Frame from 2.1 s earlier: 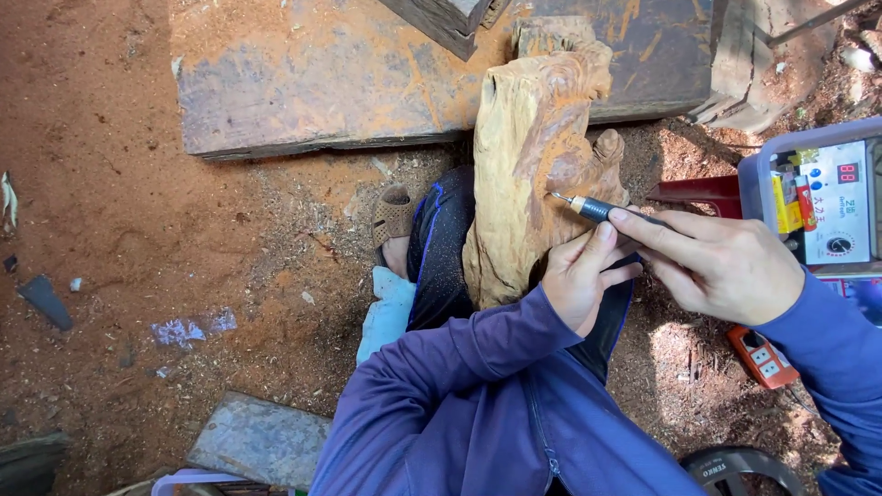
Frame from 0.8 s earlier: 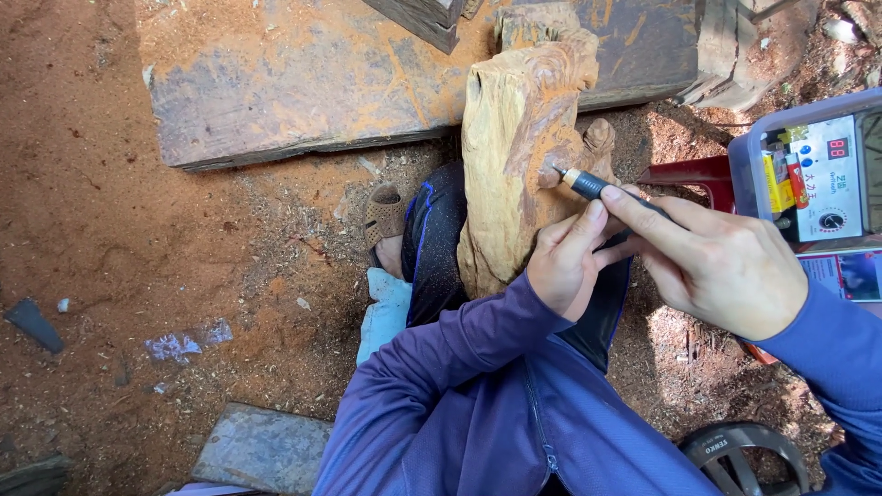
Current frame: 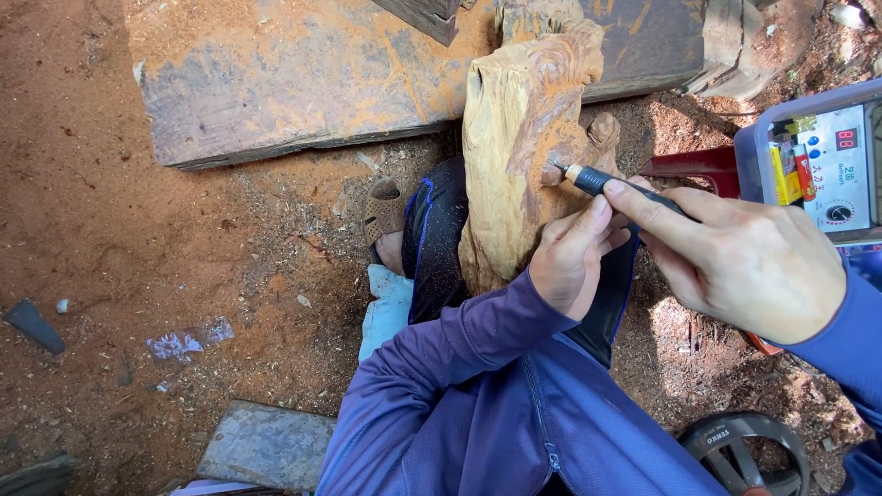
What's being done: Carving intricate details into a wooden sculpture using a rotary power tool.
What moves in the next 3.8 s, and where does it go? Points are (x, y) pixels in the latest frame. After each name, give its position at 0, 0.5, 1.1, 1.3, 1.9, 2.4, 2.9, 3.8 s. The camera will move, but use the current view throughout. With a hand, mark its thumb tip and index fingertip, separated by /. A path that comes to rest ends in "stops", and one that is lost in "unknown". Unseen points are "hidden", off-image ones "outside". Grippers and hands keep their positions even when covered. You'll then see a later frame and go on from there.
black rotary carving tool: (613, 187) (613, 189) (619, 185) (621, 193) (622, 195) (629, 203) (627, 194) (634, 194)
left hand: (601, 209)/(624, 202) (602, 208)/(631, 191) (603, 204)/(629, 195) (602, 211)/(623, 214) (603, 213)/(630, 209) (611, 221)/(639, 214) (610, 213)/(637, 202) (614, 206)/(643, 203)
right hand: (674, 239)/(620, 177) (680, 236)/(616, 175) (674, 234)/(624, 170) (684, 241)/(625, 181) (678, 242)/(624, 186) (684, 239)/(639, 199) (677, 225)/(634, 186) (686, 221)/(646, 190)

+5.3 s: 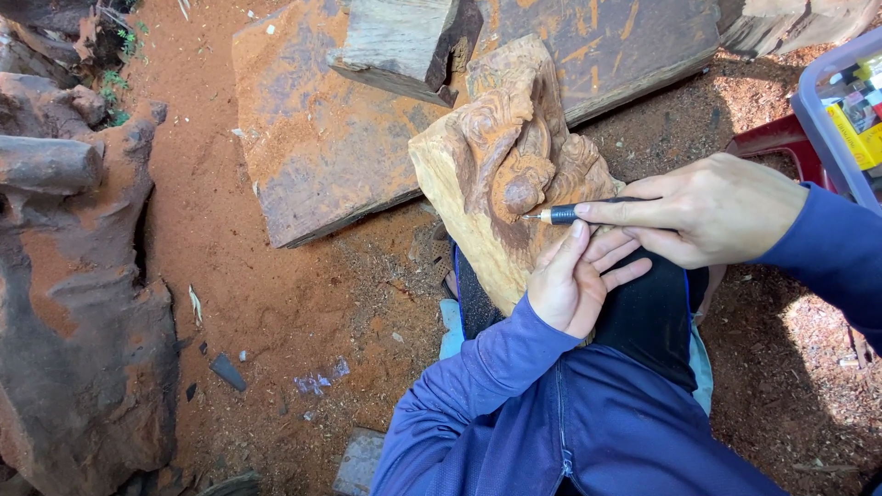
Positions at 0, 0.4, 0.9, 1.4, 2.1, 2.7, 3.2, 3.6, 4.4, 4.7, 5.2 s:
black rotary carving tool: (584, 212) (585, 212) (588, 209) (593, 208) (589, 207) (583, 202) (579, 197) (581, 192) (584, 194) (582, 192) (698, 120)
left hand: (576, 227)/(609, 214) (575, 228)/(613, 218) (578, 223)/(616, 213) (583, 222)/(618, 212) (580, 222)/(617, 212) (575, 218)/(615, 208) (571, 213)/(610, 207) (574, 209)/(610, 203) (577, 212)/(612, 207) (573, 210)/(608, 206) (514, 316)/(453, 278)
right hand: (644, 227)/(587, 207) (647, 232)/(587, 208) (649, 226)/(587, 204) (652, 220)/(593, 205) (652, 219)/(589, 205) (638, 221)/(583, 199) (642, 217)/(579, 192) (646, 217)/(581, 190) (650, 215)/(584, 187) (643, 215)/(581, 186) (678, 156)/(684, 132)

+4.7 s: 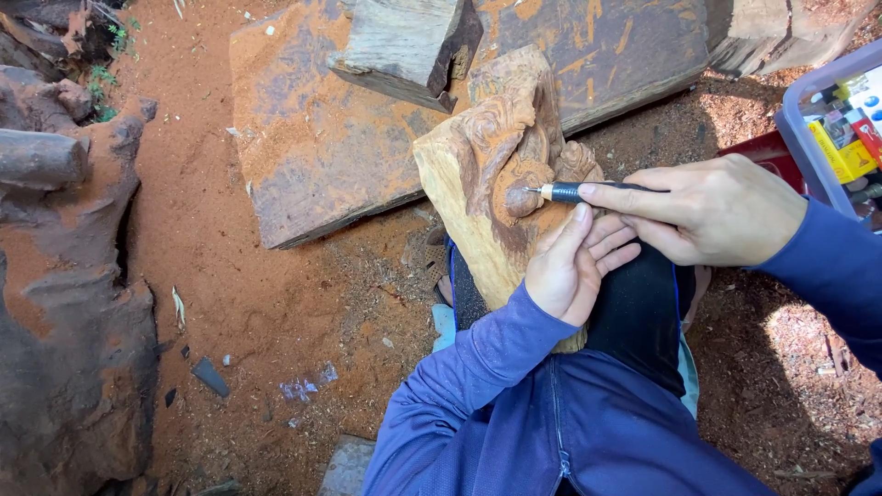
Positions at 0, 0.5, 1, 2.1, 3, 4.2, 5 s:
black rotary carving tool: (587, 193) (703, 126) (624, 138) (608, 112) outside outside (677, 9)
carved wooden log sculpture: (509, 196) (511, 203) (507, 207) (454, 162) (461, 85) (417, 133) (428, 141)
left hand: (577, 210)/(611, 208) (515, 314)/(455, 274) (551, 325)/(450, 276) (434, 216)/(400, 125) (384, 144)/(414, 17) (299, 223)/(230, 217) (303, 231)/(238, 215)
right hand: (647, 217)/(587, 186) (681, 161)/(689, 137) (592, 164)/(588, 146) (567, 133)/(569, 135) outside (587, 11)/outside (600, 50)/outside

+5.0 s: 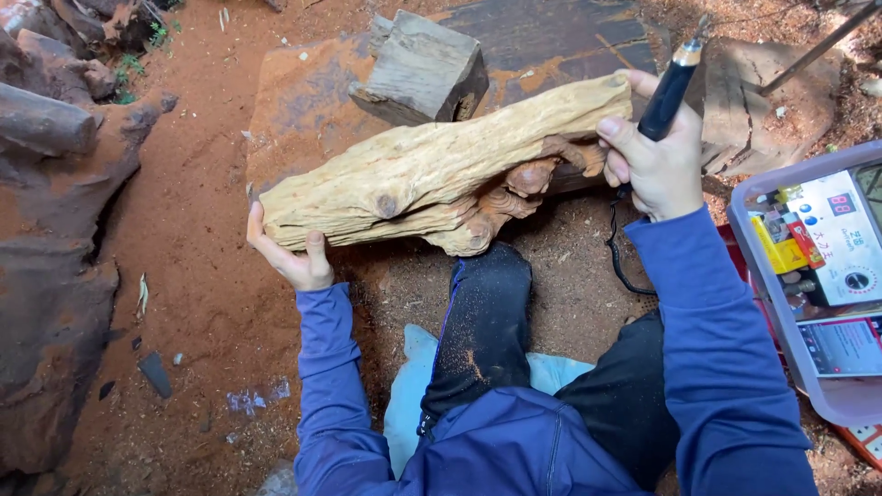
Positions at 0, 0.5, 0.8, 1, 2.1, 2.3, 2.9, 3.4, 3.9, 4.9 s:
black rotary carving tool: (664, 103) (674, 105) (674, 110) (668, 116) (551, 260) (546, 259) (542, 256) (546, 256) (544, 260) (552, 259)
left hand: (317, 230)/(257, 205) (321, 229)/(258, 206) (321, 234)/(256, 212) (323, 237)/(259, 216) (538, 240)/(560, 222) (536, 236)/(560, 227) (535, 238)/(561, 230) (537, 236)/(557, 224) (530, 241)/(547, 213) (539, 238)/(562, 231)
right hand: (603, 122)/(621, 74) (613, 115)/(635, 66) (611, 119)/(634, 69) (607, 125)/(633, 74) (550, 291)/(545, 230) (543, 287)/(544, 227) (540, 286)/(545, 226) (540, 285)/(549, 223) (540, 287)/(543, 230) (555, 292)/(552, 238)

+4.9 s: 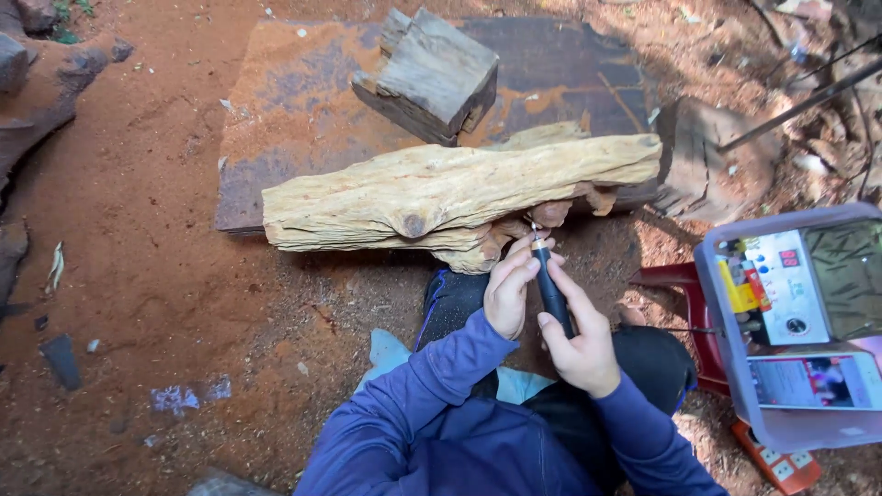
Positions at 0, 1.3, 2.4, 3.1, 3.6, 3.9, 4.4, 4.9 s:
left hand: (538, 263)/(559, 259) (533, 265)/(552, 258) (534, 287)/(549, 271) (524, 271)/(544, 261) stops
right hand: (547, 318)/(551, 265) (545, 313)/(544, 268) (545, 323)/(550, 280) (537, 311)/(534, 270) (537, 305)/(536, 265) stops

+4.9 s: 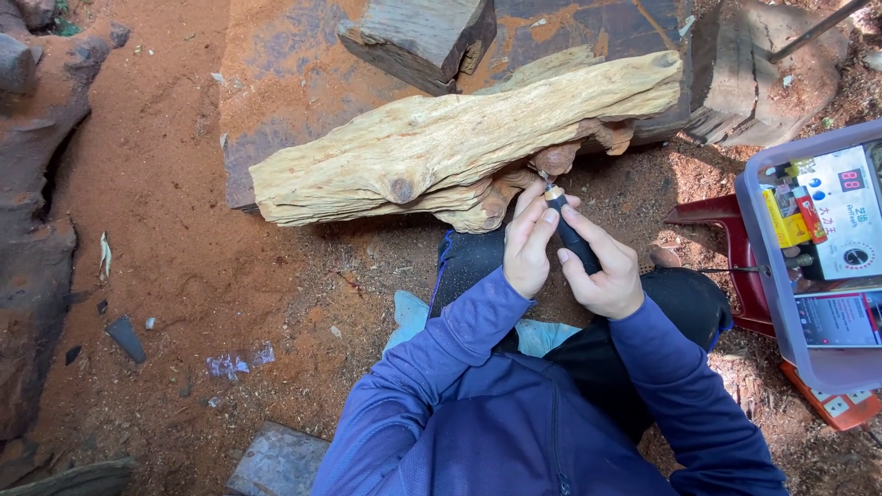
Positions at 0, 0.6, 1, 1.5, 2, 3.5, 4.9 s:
black rotary carving tool: (569, 231) (572, 232) (578, 231) (578, 232) (568, 232) (578, 230) (588, 229)
left hand: (552, 214)/(574, 200) (557, 214)/(578, 199) (569, 213)/(588, 198) (569, 214)/(588, 199) (553, 214)/(572, 198) (566, 208)/(586, 195) (572, 205)/(592, 193)
right hand: (564, 251)/(563, 214) (565, 253)/(569, 215) (570, 251)/(581, 208) (568, 252)/(581, 209) (562, 248)/(562, 209) (575, 249)/(580, 204) (593, 264)/(587, 205)

